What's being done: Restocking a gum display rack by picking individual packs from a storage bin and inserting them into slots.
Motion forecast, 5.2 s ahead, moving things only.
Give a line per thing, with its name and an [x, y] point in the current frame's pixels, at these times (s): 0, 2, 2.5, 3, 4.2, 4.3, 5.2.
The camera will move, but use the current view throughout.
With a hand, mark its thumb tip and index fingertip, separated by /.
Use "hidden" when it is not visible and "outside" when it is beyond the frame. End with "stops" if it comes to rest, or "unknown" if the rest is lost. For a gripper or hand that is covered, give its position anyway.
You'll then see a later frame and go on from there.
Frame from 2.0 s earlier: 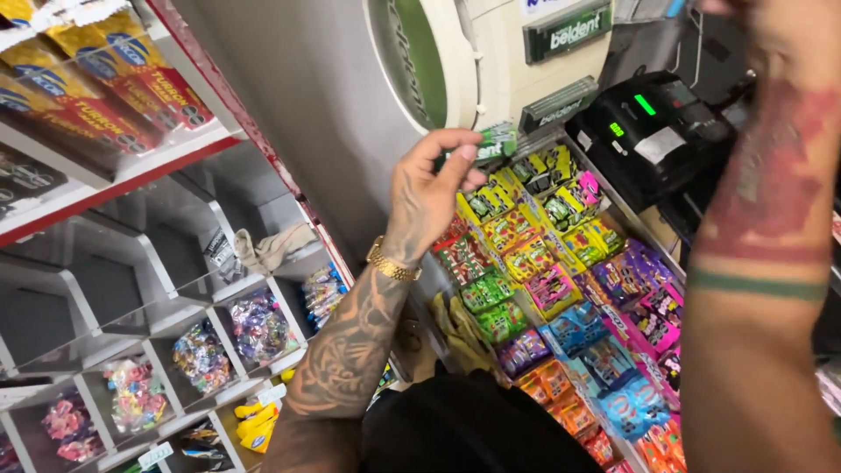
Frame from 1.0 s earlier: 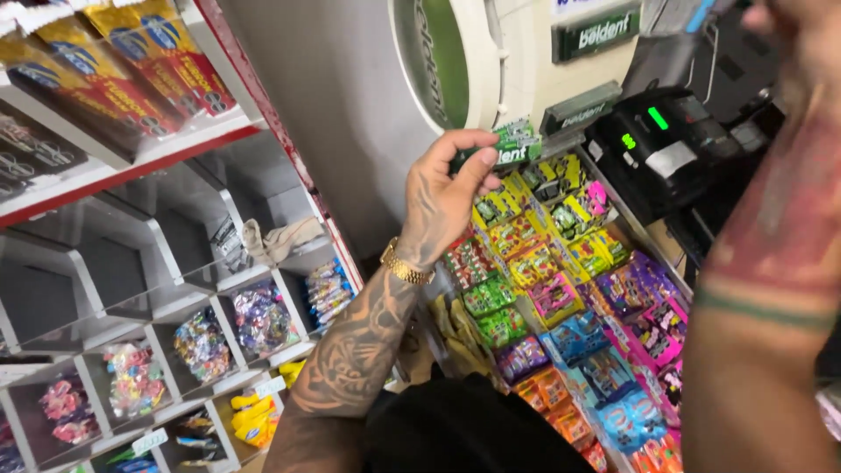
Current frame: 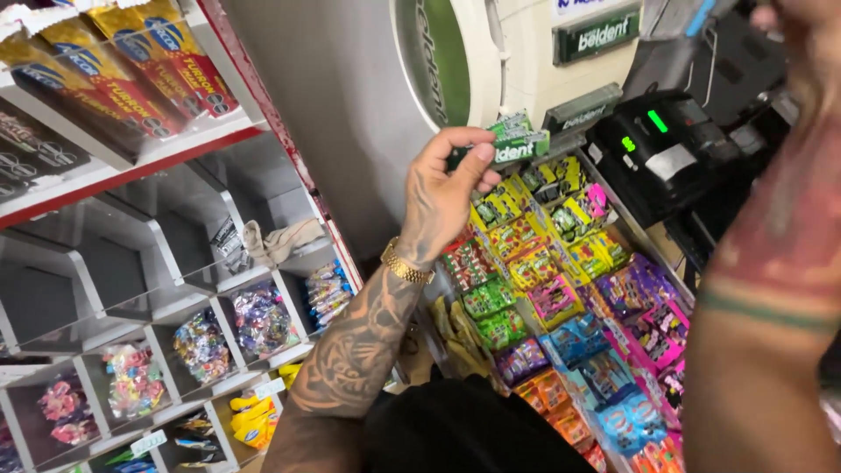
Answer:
bunch of green Beldent gum packs: [506, 145] [484, 141] [485, 142] [474, 151] hidden hidden [289, 207]
left hand: [485, 151]/[490, 137] [473, 155]/[469, 142] [482, 152]/[464, 146] [462, 165]/[453, 155] [300, 193]/[292, 186] [302, 186]/[292, 172] [478, 245]/[479, 233]

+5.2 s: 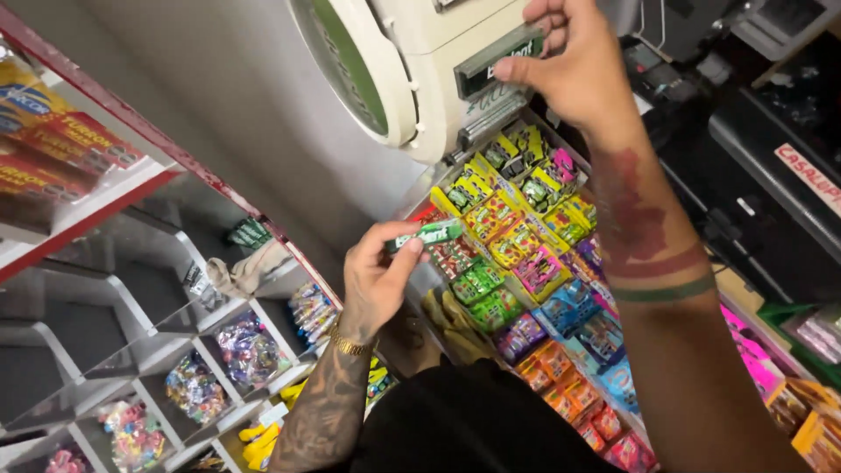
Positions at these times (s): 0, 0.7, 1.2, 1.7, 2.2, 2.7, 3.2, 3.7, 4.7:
bunch of green Beldent gum packs: [428, 235] [454, 175] [447, 179] [464, 172] [451, 171] [445, 182] [425, 203] [301, 256] [242, 229]
green Beldent gum pack: hidden hidden hidden [502, 48] outside hidden hidden hidden hidden
green Beldent gum pack: hidden hidden hidden hidden [505, 50] [500, 47] [600, 51] hidden hidden
left hand: [417, 240]/[418, 227] [463, 180]/[461, 172] [437, 179]/[444, 161] [459, 176]/[456, 155] [436, 178]/[448, 162] [441, 184]/[440, 171] [412, 207]/[422, 196] [297, 259]/[290, 251] [445, 224]/[442, 215]
right hand: [494, 76]/[531, 12] [487, 146]/[497, 120] [564, 19]/[569, 2] [497, 91]/[506, 70] [621, 1]/outside [496, 59]/outside [618, 42]/[608, 44] [429, 270]/[438, 255] [500, 108]/[541, 47]

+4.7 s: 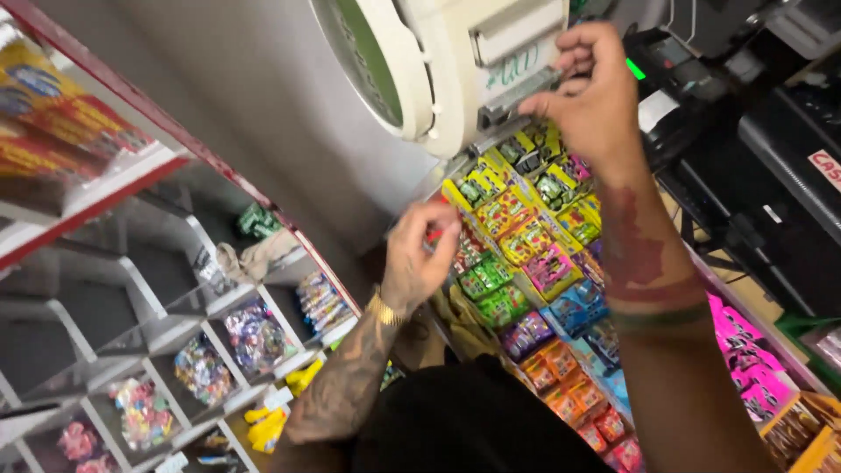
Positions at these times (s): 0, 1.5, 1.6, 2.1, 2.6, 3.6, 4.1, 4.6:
bunch of green Beldent gum packs: hidden [478, 187] [478, 181] [469, 180] [470, 186] [459, 184] [477, 177] [459, 179]
left hand: [453, 227]/[450, 218] [495, 195]/[491, 167] [470, 187]/[473, 176] [446, 184]/[462, 169] [449, 192]/[452, 179] [443, 188]/[444, 176] [476, 191]/[467, 165] [433, 188]/[437, 176]
right hand: [515, 108]/[561, 45] [512, 168]/[520, 152] [513, 133]/[533, 97] [616, 45]/[623, 34] [506, 93]/[552, 19] [529, 81]/[563, 31] [489, 174]/[505, 150] [581, 45]/[604, 23]

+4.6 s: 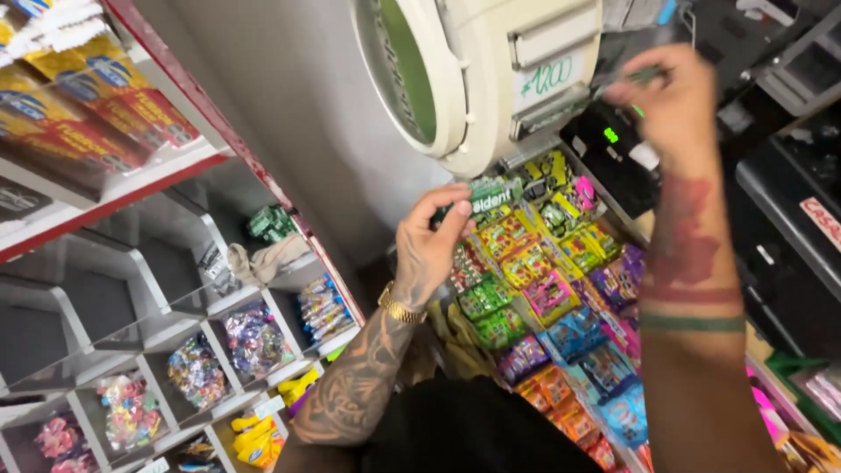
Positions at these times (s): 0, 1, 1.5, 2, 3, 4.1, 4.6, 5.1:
bunch of green Beldent gum packs: [486, 198] [384, 240] [256, 231] [272, 229] stops
black and green Beldent gum pack: hidden hidden hidden hidden hidden [554, 109] [546, 81] [539, 58]
left hand: [464, 204]/[468, 193] [374, 256]/[366, 249] [226, 246]/[220, 240] [253, 262]/[246, 266] [489, 192]/[488, 165] [511, 85]/[507, 51] [485, 50]/[472, 76] unknown
right hand: [605, 86]/[628, 68] [528, 125]/[588, 52] [649, 260]/[652, 253] [375, 319]/[372, 308] [539, 369]/[535, 364] [545, 116]/[590, 73] unknown

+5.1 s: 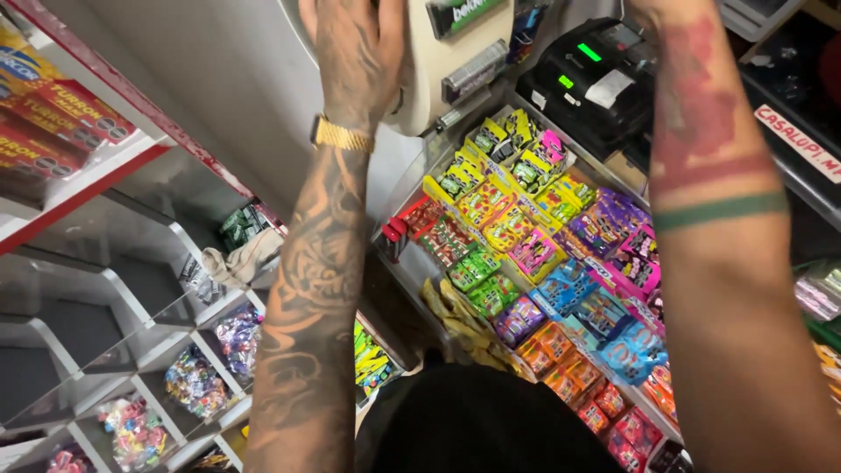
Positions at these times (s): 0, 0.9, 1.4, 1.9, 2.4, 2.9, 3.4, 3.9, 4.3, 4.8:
bunch of dark Beldent gum packs: hidden [434, 204] [443, 187] [458, 147] [465, 146] [462, 155] [469, 153] [460, 152] [442, 172] [458, 166]

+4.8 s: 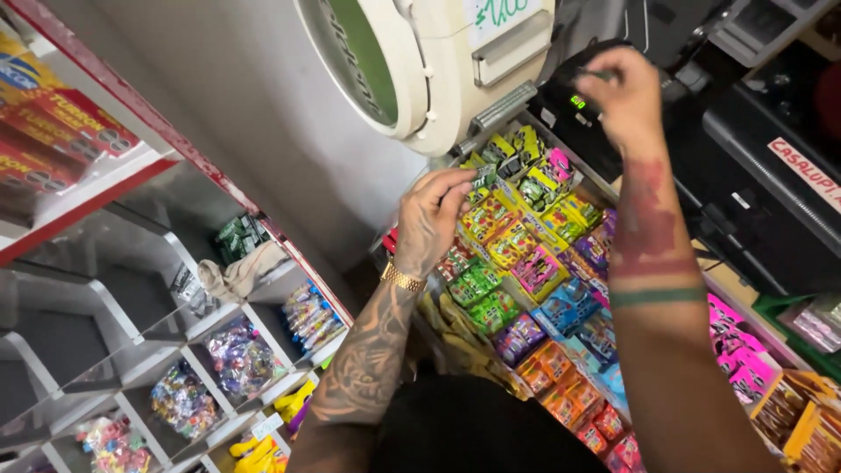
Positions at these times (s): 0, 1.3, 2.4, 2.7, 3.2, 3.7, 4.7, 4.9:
bunch of dark Beldent gum packs: [480, 177] [476, 178] [465, 176] [458, 176] [463, 171] [476, 171] [474, 187] [469, 188]
left hand: [467, 184]/[477, 174] [470, 184]/[469, 171] [476, 181]/[459, 134] [471, 184]/[459, 141] [470, 180]/[461, 138] [482, 180]/[468, 132] [482, 193]/[476, 176] [473, 191]/[468, 179]
right hand: [567, 90]/[580, 79] [496, 120]/[540, 82] [469, 122]/[541, 76] [474, 134]/[501, 103] [491, 138]/[508, 110] [484, 118]/[542, 64] [493, 172]/[504, 147] [489, 158]/[511, 97]

